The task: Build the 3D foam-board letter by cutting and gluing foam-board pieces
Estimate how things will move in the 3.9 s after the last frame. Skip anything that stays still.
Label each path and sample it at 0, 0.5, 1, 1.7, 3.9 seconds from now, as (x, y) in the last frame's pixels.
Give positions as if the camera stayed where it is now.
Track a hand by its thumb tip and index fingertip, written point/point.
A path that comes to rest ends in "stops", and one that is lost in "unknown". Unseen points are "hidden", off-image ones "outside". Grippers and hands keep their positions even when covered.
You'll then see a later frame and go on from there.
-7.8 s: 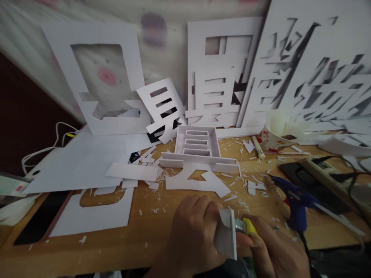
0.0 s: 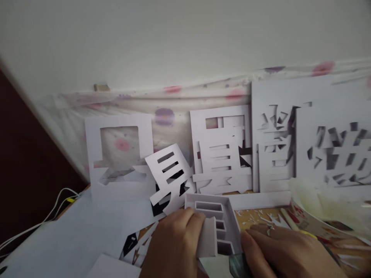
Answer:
curved white foam-board piece: (208, 238) (208, 238) (210, 242) (209, 247) (179, 221)
yellow and black utility knife: hidden hidden (240, 268) (240, 270) (230, 255)
left hand: (216, 256)/(209, 232) outside/(210, 248) outside/(215, 255) outside/(207, 256) (179, 213)/(191, 255)

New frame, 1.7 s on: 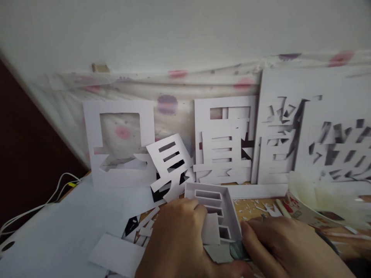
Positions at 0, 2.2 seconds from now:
curved white foam-board piece: (211, 229) (186, 204)
yellow and black utility knife: (240, 250) (234, 236)
left hand: (244, 267)/(209, 237) (186, 196)/(197, 235)
right hand: (237, 230)/(261, 262) (238, 213)/(240, 241)

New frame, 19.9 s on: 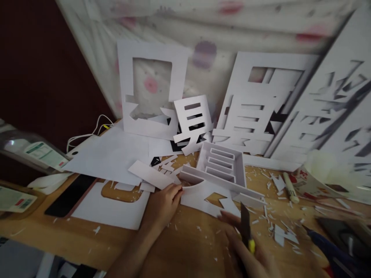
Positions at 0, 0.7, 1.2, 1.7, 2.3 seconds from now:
curved white foam-board piece: (192, 184) (216, 206) (218, 233) (221, 240) (219, 239)
yellow and black utility knife: hidden (234, 225) outside outside (220, 268)
left hand: (181, 192)/(184, 189) (200, 218)/(213, 224) (204, 242)/(209, 247) (206, 245)/(210, 244) (204, 245)/(209, 247)

